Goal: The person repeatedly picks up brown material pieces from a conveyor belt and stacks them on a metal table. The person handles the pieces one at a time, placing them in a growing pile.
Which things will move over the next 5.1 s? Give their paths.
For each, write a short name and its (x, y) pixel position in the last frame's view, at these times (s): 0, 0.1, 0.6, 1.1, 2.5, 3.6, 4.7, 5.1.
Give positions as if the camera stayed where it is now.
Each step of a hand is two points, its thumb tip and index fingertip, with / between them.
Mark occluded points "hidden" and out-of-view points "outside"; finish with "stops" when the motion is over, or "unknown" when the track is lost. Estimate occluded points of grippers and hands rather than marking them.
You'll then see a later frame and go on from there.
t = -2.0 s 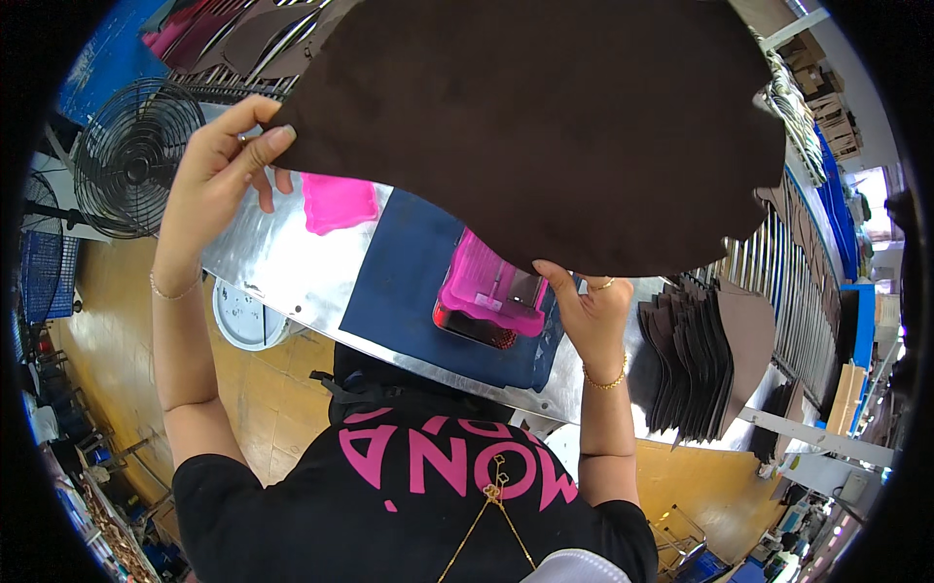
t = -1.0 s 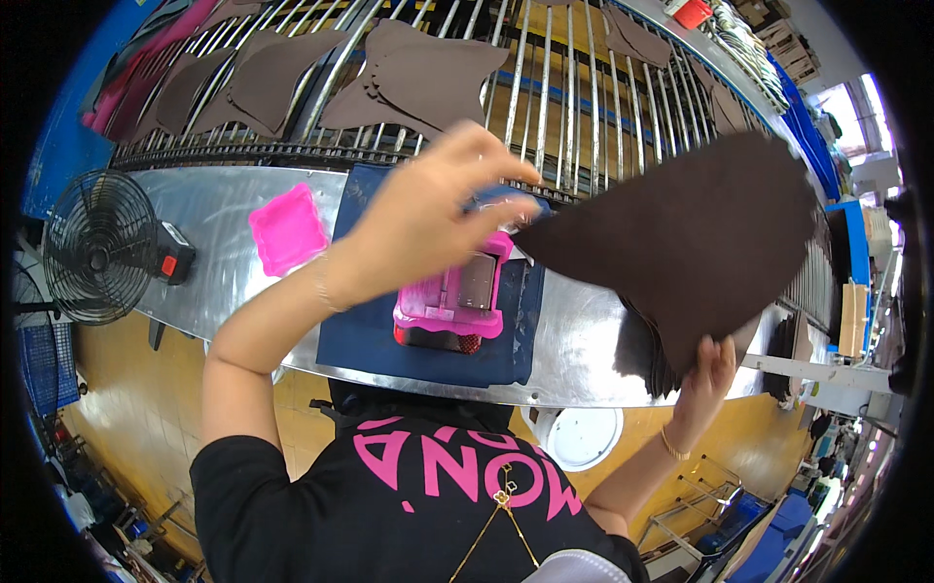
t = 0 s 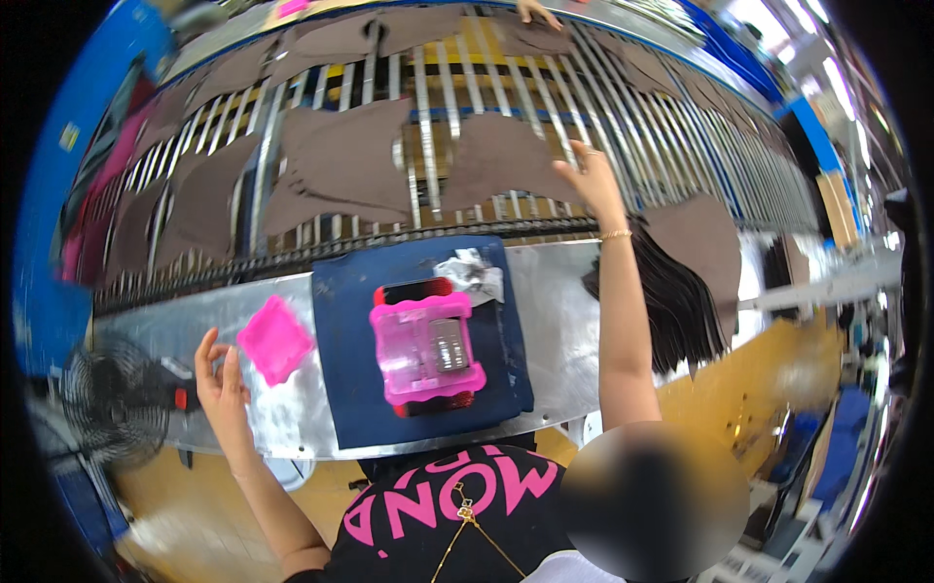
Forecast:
brown scalloped leather piece: (698, 245) (698, 245) (699, 240) (735, 182) (567, 321) (451, 140) (429, 155) (429, 155)
left hand: (229, 353)/(214, 331) (229, 348)/(215, 326) (259, 312)/(248, 284) (319, 309)/(312, 275) (378, 343)/(384, 333) (215, 324)/(169, 288) (277, 312)/(241, 263) (293, 315)/(258, 264)
right hand: (559, 163)/(575, 142) (569, 197)/(569, 181) (716, 311)/(735, 322) (789, 292)/(790, 276) (581, 332)/(583, 323) (496, 154)/(500, 149) (721, 306)/(740, 314) (723, 304)/(739, 307)

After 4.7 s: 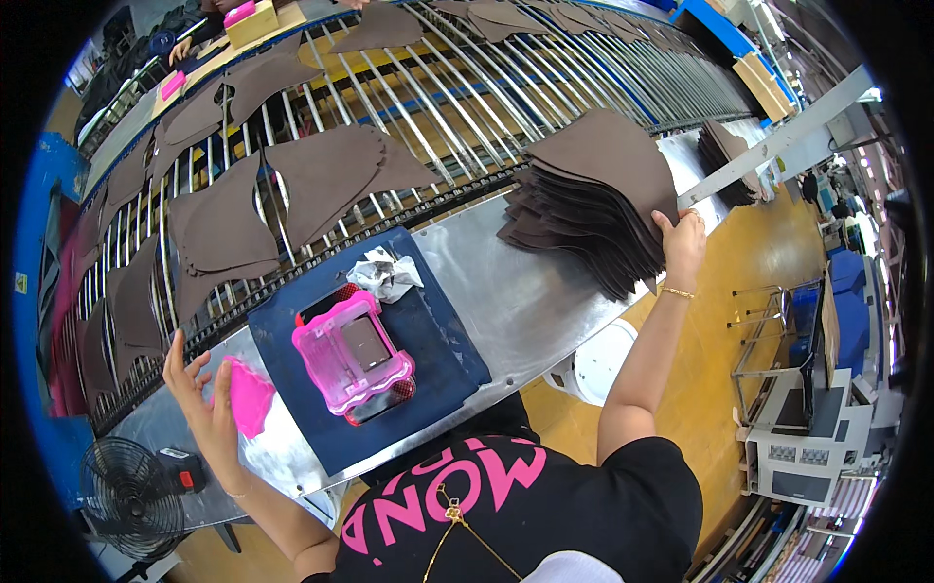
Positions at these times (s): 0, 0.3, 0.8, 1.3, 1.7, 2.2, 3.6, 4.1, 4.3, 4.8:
brown scalloped leather piece: (610, 160) (606, 156) (611, 155) (619, 72) (264, 151) (238, 245) (388, 135) (304, 154) (290, 171) (290, 171)
left hand: (221, 364)/(180, 333) (235, 362)/(192, 329) (246, 362)/(206, 325) (244, 328)/(208, 282) (195, 324)/(201, 316) (148, 413)/(144, 396) (343, 55)/(340, 39) (281, 427)/(220, 378) (229, 433)/(182, 402) (232, 389)/(200, 348)
right hand: (657, 213)/(681, 214) (659, 210)/(679, 207) (658, 212)/(675, 211) (675, 162)/(670, 157) (437, 223)/(441, 198) (356, 324)/(350, 310) (477, 176)/(483, 170) (328, 181)/(336, 162) (317, 177)/(334, 173) (654, 194)/(671, 199)

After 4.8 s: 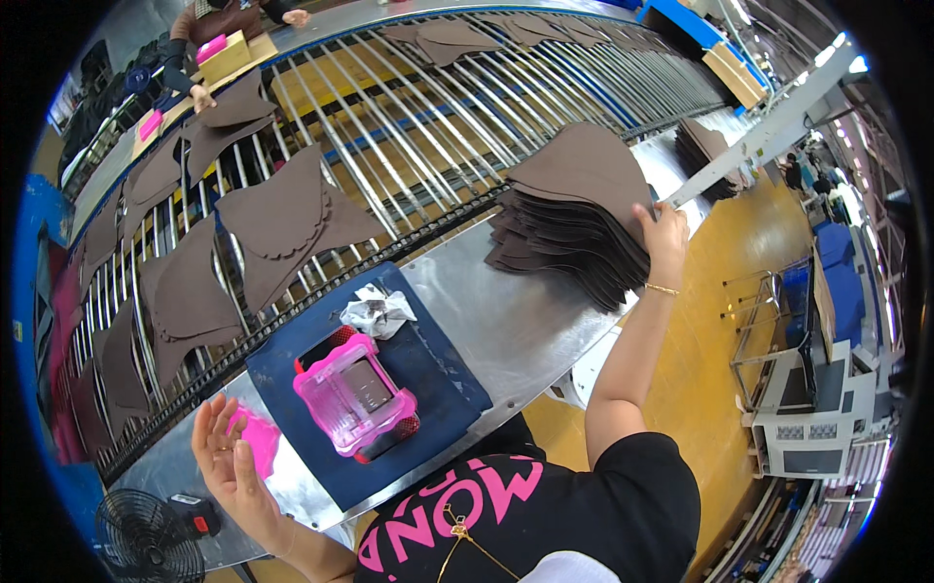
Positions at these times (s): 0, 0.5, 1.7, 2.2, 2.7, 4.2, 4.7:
brown scalloped leather piece: (588, 168) (583, 167) (288, 236) (499, 249) (522, 156) (265, 230) (265, 230)
brown scalloped leather piece: hidden hidden (540, 223) (540, 223) hidden (592, 126) (268, 268)
left hand: (238, 444)/(201, 405) (240, 461)/(203, 425) (173, 457)/(171, 447) (312, 404)/(306, 398) (406, 236)/(377, 236) (293, 275)/(286, 244) (174, 395)/(174, 375)
right hand: (633, 205)/(650, 208) (628, 216)/(655, 218) (364, 366)/(357, 358) (496, 316)/(495, 305) (624, 206)/(619, 196) (667, 189)/(666, 180) (395, 331)/(396, 311)

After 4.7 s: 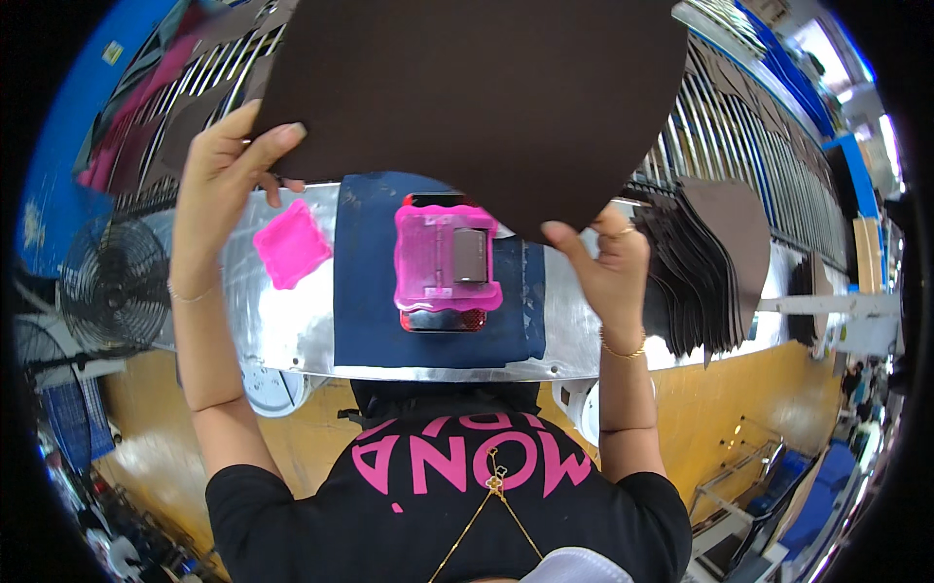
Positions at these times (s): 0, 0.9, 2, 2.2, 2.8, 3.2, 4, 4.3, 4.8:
brown scalloped leather piece: (482, 87) (638, 251) (537, 94) stops
brown scalloped leather piece: (733, 230) (733, 230) (733, 230) (733, 230) (735, 226) (741, 229) (448, 86) (445, 125) (650, 259)
left hand: (286, 133)/(297, 119) (456, 247)/(451, 237) (264, 191)/(264, 171) (295, 175)/(298, 154) (329, 185)/(327, 160) (339, 184)/(339, 162) (200, 183)/(208, 167) (233, 231)/(238, 220) (475, 253)/(470, 241)
right hand: (547, 225)/(558, 209) (637, 304)/(643, 300) (545, 136)/(533, 145) (715, 217)/(703, 219) (747, 291)/(758, 306) (762, 286)/(778, 298) (506, 226)/(515, 206) (504, 238)/(509, 226) (666, 304)/(669, 307)

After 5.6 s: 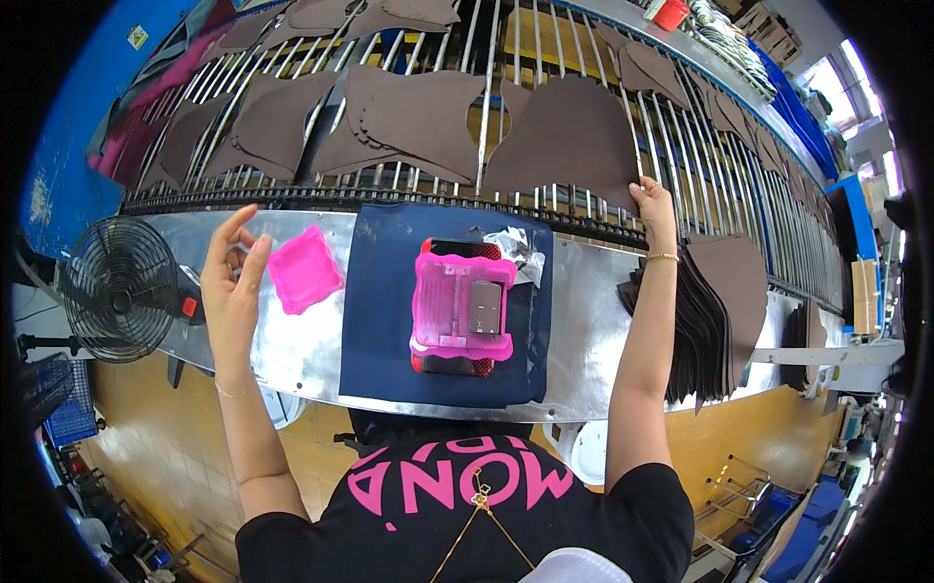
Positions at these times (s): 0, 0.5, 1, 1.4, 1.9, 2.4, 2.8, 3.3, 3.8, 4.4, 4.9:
brown scalloped leather piece: (569, 141) (542, 156) stops
brown scalloped leather piece: (734, 287) (734, 287) (738, 284) (758, 278) (489, 169) (415, 174) (528, 280) (675, 324) (631, 156) (552, 103) (510, 117)
left hand: (269, 241)/(257, 208) (283, 237)/(269, 203) (315, 218)/(308, 182) (360, 227)/(360, 189) (406, 208)/(408, 150) (230, 247)/(232, 221) (362, 272)/(361, 263) (544, 279)/(542, 273) (663, 63)/(651, 45) (496, 38)/outside (322, 196)/(291, 144)
right hand: (630, 183)/(629, 178) (684, 223)/(690, 214) (727, 352)/(747, 370) (784, 331)/(789, 326) (749, 265)/(747, 224) (495, 290)/(506, 281) (570, 325)/(575, 320) (681, 368)/(684, 372) (691, 215)/(746, 190) (571, 147)/(566, 143) (644, 193)/(646, 199)

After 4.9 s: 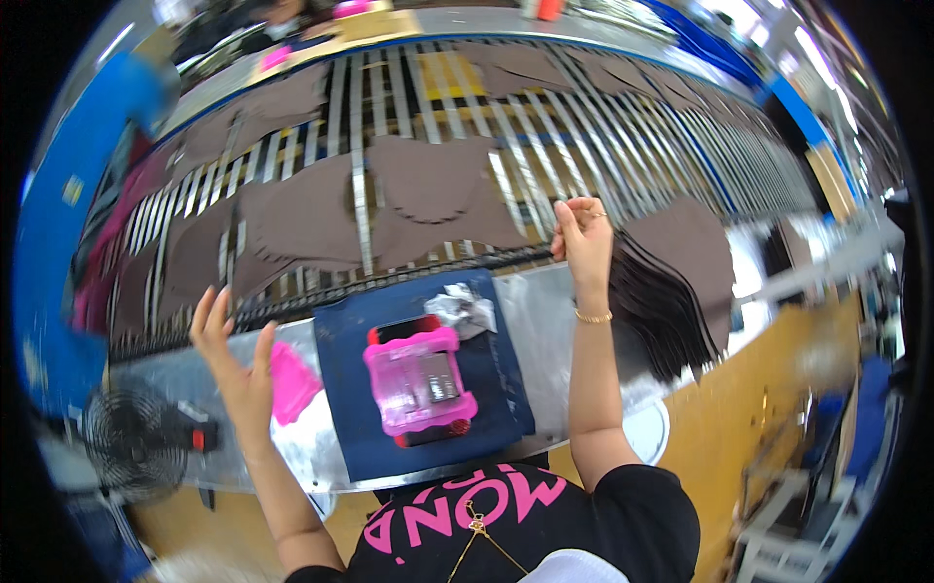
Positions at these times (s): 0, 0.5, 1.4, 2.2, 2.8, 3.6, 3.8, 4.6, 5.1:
brown scalloped leather piece: (689, 251) (693, 249) (391, 261) (479, 345) (649, 259) (437, 189) (432, 192) stops
brown scalloped leather piece: hidden hidden (670, 276) (670, 276) (680, 258) (687, 245) (689, 248) (692, 249) (705, 196)
left hand: (267, 327)/(224, 292) (281, 322)/(242, 286) (295, 320)/(295, 297) (337, 380)/(332, 377) (587, 272)/(534, 261) (401, 201)/(388, 188) (398, 208)/(383, 203) (375, 248)/(374, 216) (392, 240)/(389, 204)
right hand: (560, 204)/(566, 208) (713, 311)/(731, 317) (521, 315)/(534, 284) (537, 345)/(529, 338) (713, 322)/(712, 316) (719, 311)/(737, 315) (722, 311)/(741, 315) (709, 304)/(728, 315) (758, 274)/(759, 262)

